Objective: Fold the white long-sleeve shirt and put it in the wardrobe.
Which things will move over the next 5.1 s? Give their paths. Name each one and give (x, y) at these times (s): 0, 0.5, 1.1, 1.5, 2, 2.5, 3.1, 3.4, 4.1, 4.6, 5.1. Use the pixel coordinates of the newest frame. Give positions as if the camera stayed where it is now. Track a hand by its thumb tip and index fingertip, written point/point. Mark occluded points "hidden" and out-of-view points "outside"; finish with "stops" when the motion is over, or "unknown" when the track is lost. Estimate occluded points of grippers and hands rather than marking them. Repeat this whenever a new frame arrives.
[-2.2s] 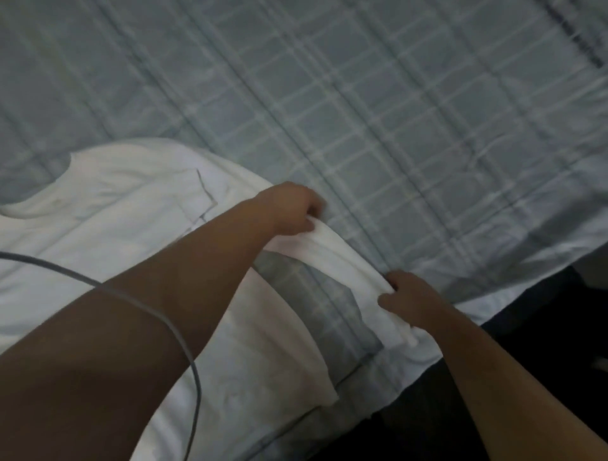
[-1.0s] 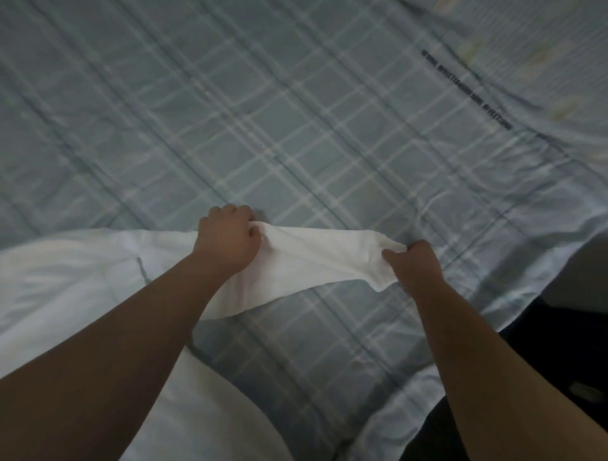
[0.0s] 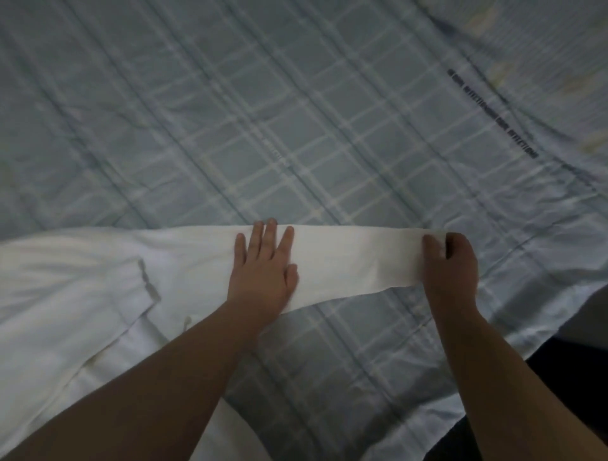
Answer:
white long-sleeve shirt: (76, 361) (29, 450) outside outside outside outside outside outside outside outside outside
left hand: (291, 264)/(285, 229) (216, 264)/(229, 266) outside outside outside outside outside outside outside outside outside
right hand: (432, 237)/(432, 242) (256, 290)/(245, 277) outside outside outside outside/(193, 460) outside outside outside (64, 343)/(48, 350) (60, 255)/(45, 261)

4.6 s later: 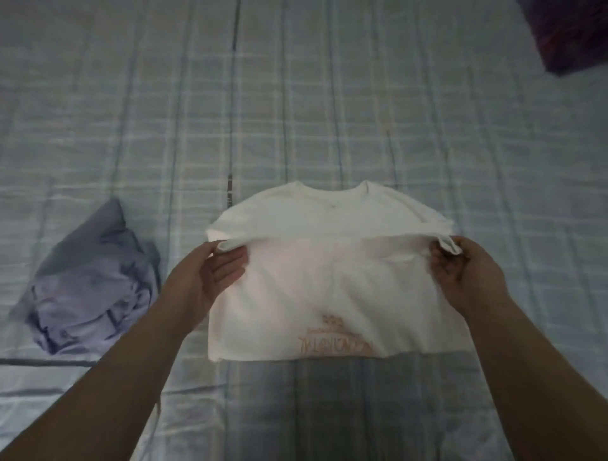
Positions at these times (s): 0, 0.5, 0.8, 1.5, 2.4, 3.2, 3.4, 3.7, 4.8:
white long-sleeve shirt: (334, 280) (335, 249) (332, 249) (332, 249) (333, 250) (338, 247) (342, 246) (344, 245) (270, 250)
left hand: (214, 243)/(232, 244) (234, 185)/(242, 186) (246, 184)/(242, 179) (317, 235)/(305, 207) (283, 294)/(276, 265) (462, 230)/(434, 215) (457, 231)/(431, 211) (436, 222)/(428, 208) (209, 229)/(223, 201)
right hand: (451, 242)/(446, 240) (427, 191)/(423, 189) (426, 186)/(419, 183) (365, 227)/(372, 201) (374, 283)/(380, 253) (439, 292)/(448, 292) (440, 290)/(443, 286) (441, 293)/(445, 287) (211, 299)/(235, 256)

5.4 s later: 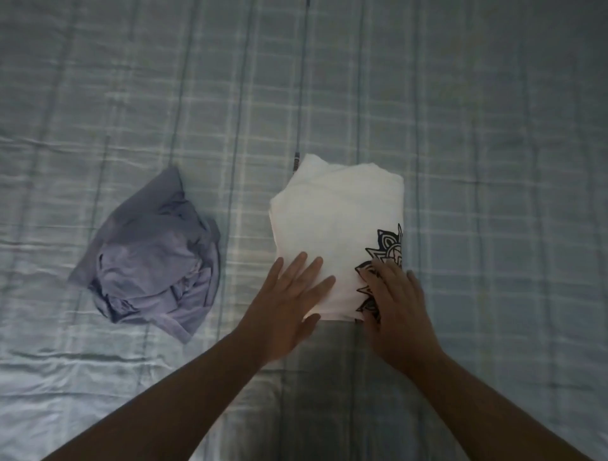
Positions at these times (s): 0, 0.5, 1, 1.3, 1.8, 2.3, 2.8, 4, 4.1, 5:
white long-sleeve shirt: (339, 240) (339, 243) (342, 246) (349, 309) (351, 310) (348, 309) (348, 309) (349, 307) (351, 302) (358, 250)
left hand: (315, 312)/(329, 275) (293, 308)/(303, 276) (288, 324)/(312, 287) (293, 398)/(317, 363) (344, 334)/(336, 295) (339, 332)/(329, 293) (343, 282)/(335, 246) (311, 389)/(327, 328) (312, 373)/(325, 321) (298, 233)/(290, 232)
right hand: (370, 310)/(367, 269) (394, 318)/(371, 273) (391, 319)/(376, 274) (407, 390)/(385, 344) (374, 327)/(377, 291) (373, 327)/(373, 289) (359, 284)/(360, 251) (397, 378)/(380, 325) (400, 377)/(380, 322) (416, 224)/(406, 225)

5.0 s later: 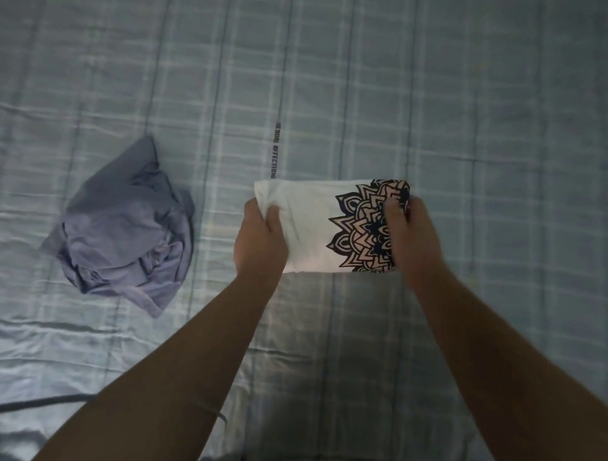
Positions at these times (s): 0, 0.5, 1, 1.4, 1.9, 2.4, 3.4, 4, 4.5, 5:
white long-sleeve shirt: (333, 226) (327, 231) (329, 232) (327, 235) (314, 336) hidden hidden hidden hidden hidden
left hand: (269, 207)/(263, 206) (256, 208)/(262, 219) (268, 207)/(252, 219) (267, 208)/(266, 231) (204, 278)/(222, 277) unknown
right hand: (393, 198)/(386, 202) (388, 211)/(389, 226) (389, 219)/(396, 222) (388, 214)/(387, 230) (413, 286)/(387, 271) unknown

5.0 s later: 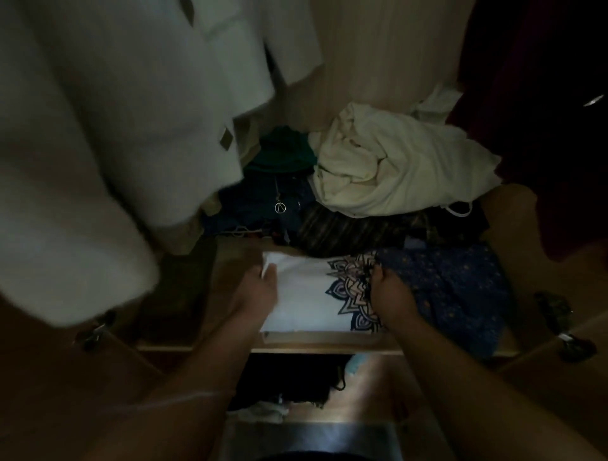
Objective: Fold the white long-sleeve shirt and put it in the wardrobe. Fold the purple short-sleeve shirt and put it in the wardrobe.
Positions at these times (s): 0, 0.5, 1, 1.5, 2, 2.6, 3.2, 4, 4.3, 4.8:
white long-sleeve shirt: (321, 292) (332, 282) (317, 284) (323, 312) hidden hidden hidden hidden hidden hidden
left hand: (271, 262)/(263, 272) (315, 263)/(304, 236) (329, 292)/(325, 265) (450, 435)/(455, 387) unknown
right hand: (376, 263)/(374, 276) (366, 254)/(371, 232) (339, 289)/(338, 266) outside/(498, 408) unknown

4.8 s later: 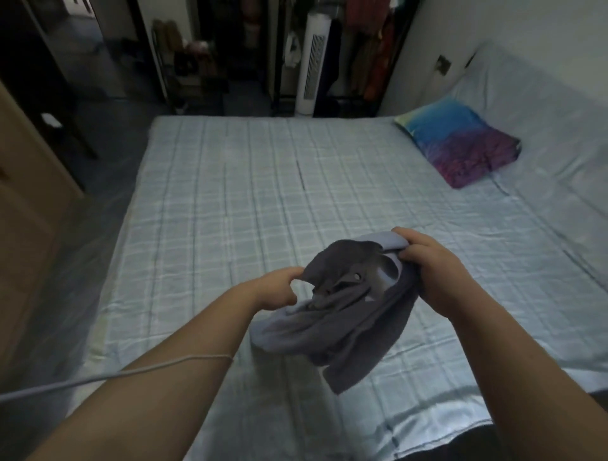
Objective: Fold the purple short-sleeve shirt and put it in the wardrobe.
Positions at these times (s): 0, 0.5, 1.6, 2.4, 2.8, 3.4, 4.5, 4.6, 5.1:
purple short-sleeve shirt: (347, 306) (459, 330) (485, 422) (482, 389) (518, 407) (501, 452) (453, 313) (430, 310) (370, 310)
left hand: (289, 298)/(314, 273) (419, 295)/(422, 290) (581, 402)/(514, 364) (454, 320)/(479, 348) outside (506, 296)/(514, 316) (370, 227)/(366, 231) (355, 231)/(353, 235) (318, 252)/(319, 255)
right hand: (400, 259)/(392, 259) (537, 267)/(520, 251) outside outside outside outside (477, 216)/(484, 224) (451, 222)/(451, 229) (386, 240)/(392, 244)

